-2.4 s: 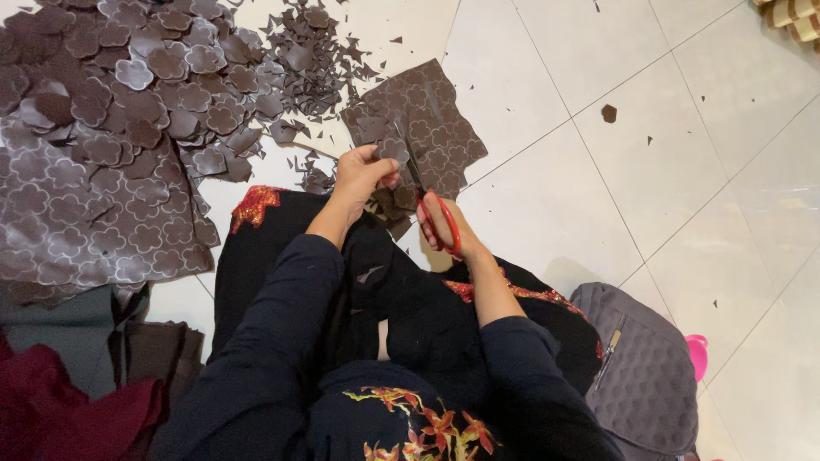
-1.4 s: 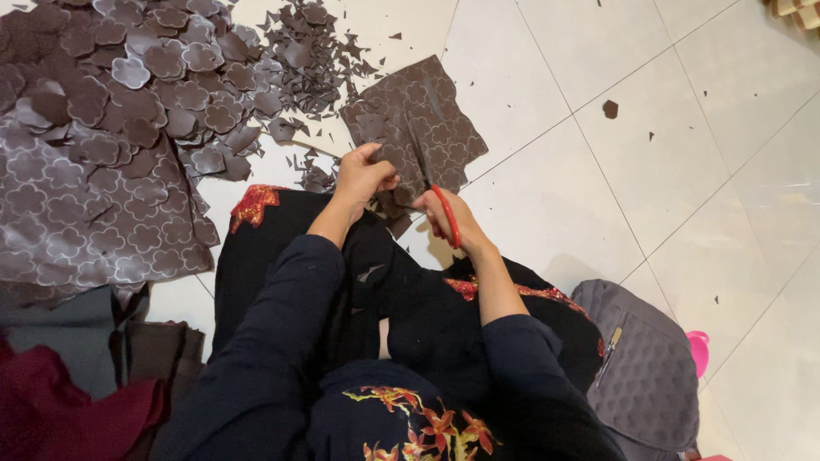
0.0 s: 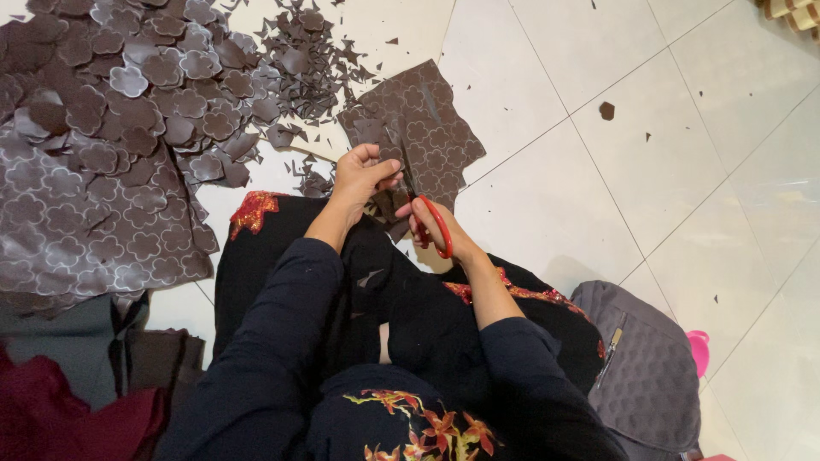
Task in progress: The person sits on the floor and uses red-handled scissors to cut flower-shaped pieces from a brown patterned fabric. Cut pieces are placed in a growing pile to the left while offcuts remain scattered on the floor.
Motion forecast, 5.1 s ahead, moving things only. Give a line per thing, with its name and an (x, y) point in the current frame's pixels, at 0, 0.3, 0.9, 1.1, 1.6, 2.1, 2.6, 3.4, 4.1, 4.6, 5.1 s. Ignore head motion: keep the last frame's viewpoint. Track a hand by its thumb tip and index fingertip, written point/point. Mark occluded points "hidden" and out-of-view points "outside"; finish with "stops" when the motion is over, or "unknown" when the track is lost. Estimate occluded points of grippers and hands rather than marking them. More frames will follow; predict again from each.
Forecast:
red-handled scissors: (416, 195) (415, 195) (415, 195) (415, 195) (415, 196) (416, 197) (416, 200) (422, 199) (448, 177) (431, 180) (413, 193)
left hand: (395, 162)/(386, 154) (395, 161)/(387, 155) (397, 163)/(393, 156) (397, 163)/(395, 156) (396, 166)/(395, 158) (397, 167)/(395, 161) (395, 167)/(392, 161) (389, 169)/(389, 162) (384, 167)/(379, 157) (380, 157)/(375, 151) (384, 155)/(370, 142)
right hand: (416, 197)/(401, 217) (419, 195)/(400, 216) (422, 195)/(412, 223) (427, 194)/(406, 223) (428, 195)/(408, 224) (430, 193)/(415, 228) (429, 197)/(410, 230) (420, 206)/(420, 227) (435, 185)/(432, 199) (423, 193)/(418, 197) (413, 204)/(399, 209)

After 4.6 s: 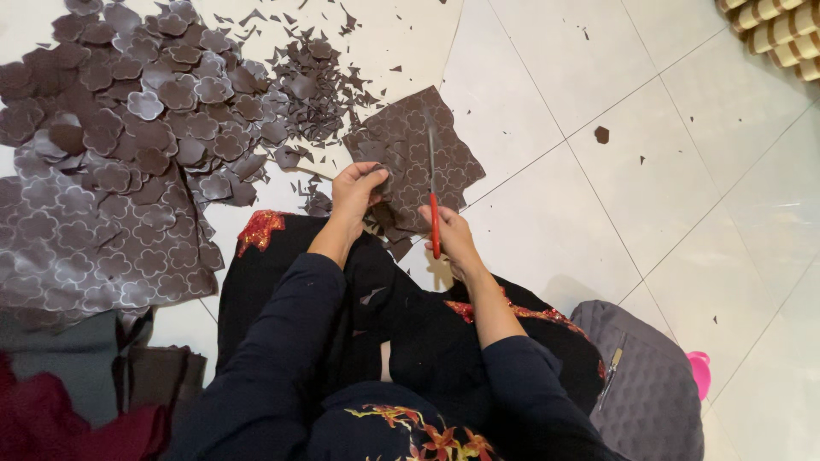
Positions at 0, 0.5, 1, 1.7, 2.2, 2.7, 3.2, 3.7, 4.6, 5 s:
red-handled scissors: (433, 195) (415, 207) (411, 207) (413, 209) (413, 214) (422, 215) (431, 223) (464, 203) (442, 183) (418, 194)
left hand: (384, 172)/(379, 166) (388, 170)/(375, 158) (389, 170)/(375, 158) (390, 170)/(378, 159) (391, 175)/(379, 163) (391, 176)/(381, 163) (393, 183)/(385, 169) (258, 145)/(242, 129) (369, 179)/(374, 169) (357, 167)/(349, 160)
right hand: (426, 207)/(421, 212) (415, 218)/(401, 223) (413, 222)/(397, 226) (420, 220)/(400, 233) (425, 225)/(401, 239) (439, 226)/(416, 243) (446, 222)/(433, 250) (456, 212)/(451, 227) (429, 196)/(432, 210) (412, 208)/(406, 209)

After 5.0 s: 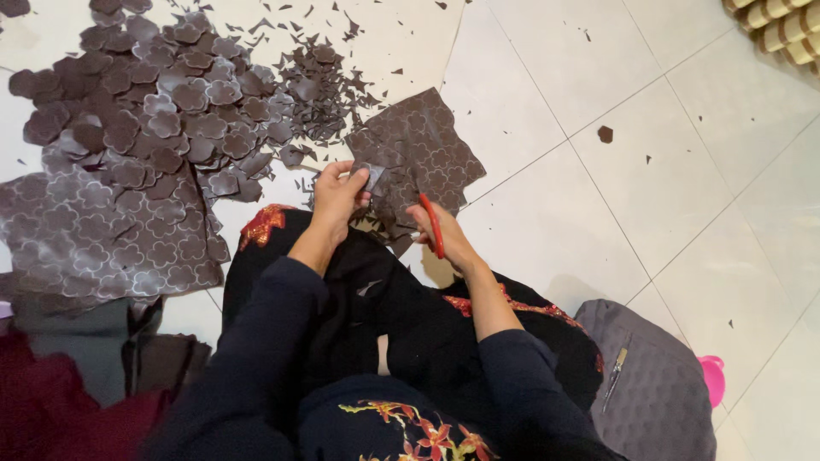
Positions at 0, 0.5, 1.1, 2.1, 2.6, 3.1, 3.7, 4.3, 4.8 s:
red-handled scissors: (422, 197) (404, 211) (405, 212) (410, 211) (422, 204) (415, 210) (410, 211) (409, 212) (416, 209)
left hand: (365, 171)/(358, 166) (379, 177)/(370, 166) (387, 178)/(379, 169) (386, 177)/(378, 163) (383, 175)/(376, 165) (386, 177)/(378, 174) (388, 176)/(384, 180) (388, 176)/(386, 175) (380, 178)/(378, 166)
right hand: (415, 210)/(410, 212) (400, 226)/(394, 223) (406, 223)/(397, 233) (413, 223)/(412, 238) (419, 213)/(414, 228) (409, 226)/(404, 223) (407, 227)/(400, 227) (413, 222)/(407, 239) (413, 220)/(404, 224)

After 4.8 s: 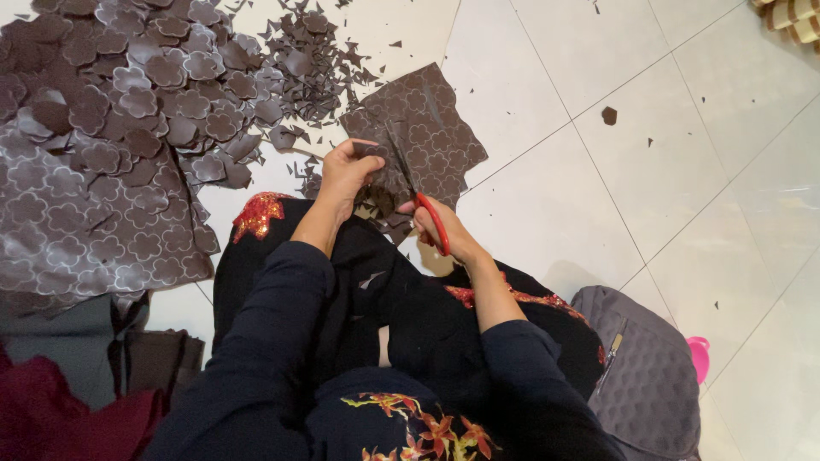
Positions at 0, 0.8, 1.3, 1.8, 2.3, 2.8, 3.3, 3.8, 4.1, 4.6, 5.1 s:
left hand: (379, 160)/(376, 147) (388, 160)/(386, 152) (382, 158)/(379, 146) (378, 157)/(373, 140) (372, 154)/(370, 145) (387, 164)/(386, 159) stops
right hand: (414, 207)/(403, 210) (411, 212)/(399, 216) (420, 210)/(416, 220) (424, 213)/(424, 224) (427, 207)/(410, 218) (421, 208)/(405, 210) (428, 209)/(413, 221) (430, 215)/(427, 227) (433, 214)/(407, 220) (430, 210)/(411, 222) (429, 195)/(415, 216)

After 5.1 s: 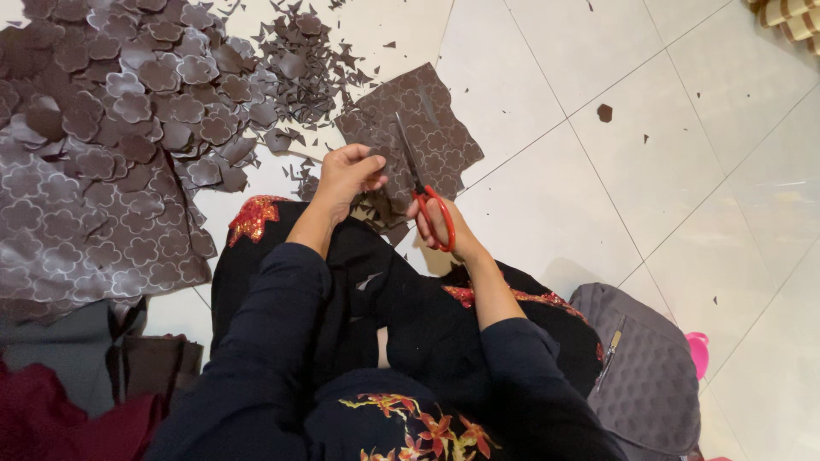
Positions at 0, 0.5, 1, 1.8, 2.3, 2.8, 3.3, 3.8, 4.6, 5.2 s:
red-handled scissors: (420, 190) (424, 182) (442, 192) (492, 248) (484, 247) (484, 249) (480, 252) (412, 215) (386, 258) (408, 213)
brown fabric flower piece: (378, 159) (358, 161) (318, 119) hidden hidden hidden hidden hidden hidden hidden
brown fabric flower piece: hidden hidden hidden hidden hidden hidden hidden hidden (44, 31) (257, 108)
left hand: (380, 158)/(378, 160) (355, 145)/(364, 151) (319, 123)/(311, 114) (380, 223)/(386, 200) (378, 217)/(374, 206) (281, 117)/(260, 86) (200, 128)/(191, 114) (201, 105)/(189, 88) (104, 27)/(61, 1) (260, 128)/(245, 117)
right hand: (427, 194)/(413, 216) (424, 189)/(409, 200) (449, 199)/(425, 208) (493, 237)/(468, 245) (482, 238)/(466, 244) (481, 243)/(471, 248) (473, 246)/(459, 255) (411, 241)/(427, 237) outside/(239, 443) (383, 252)/(398, 229)

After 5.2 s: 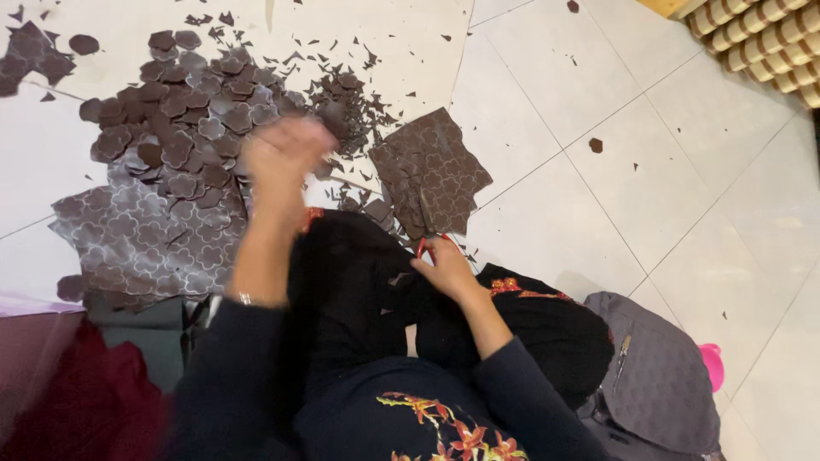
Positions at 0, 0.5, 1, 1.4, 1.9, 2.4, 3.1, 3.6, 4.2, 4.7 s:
red-handled scissors: (430, 232) (428, 232) (458, 215) (478, 220) (452, 228) (419, 234) (416, 235) (417, 236) (421, 238) (422, 241)
brown fabric flower piece: (323, 133) (440, 275) (420, 241) (419, 234) (396, 194) (387, 173) (386, 173) (388, 174) stops
left hand: (323, 149)/(313, 140) (437, 275)/(435, 274) (426, 248)/(417, 230) (420, 232)/(419, 219) (407, 202)/(406, 185) (393, 176)/(389, 164) (393, 176)/(388, 164) (395, 177)/(387, 165) stops
right hand: (411, 264)/(423, 244) (436, 251)/(443, 248) (453, 244)/(442, 229) (448, 244)/(458, 239) (428, 246)/(433, 237) (409, 248)/(415, 247) (410, 245)/(412, 257) (412, 244)/(414, 261) stops

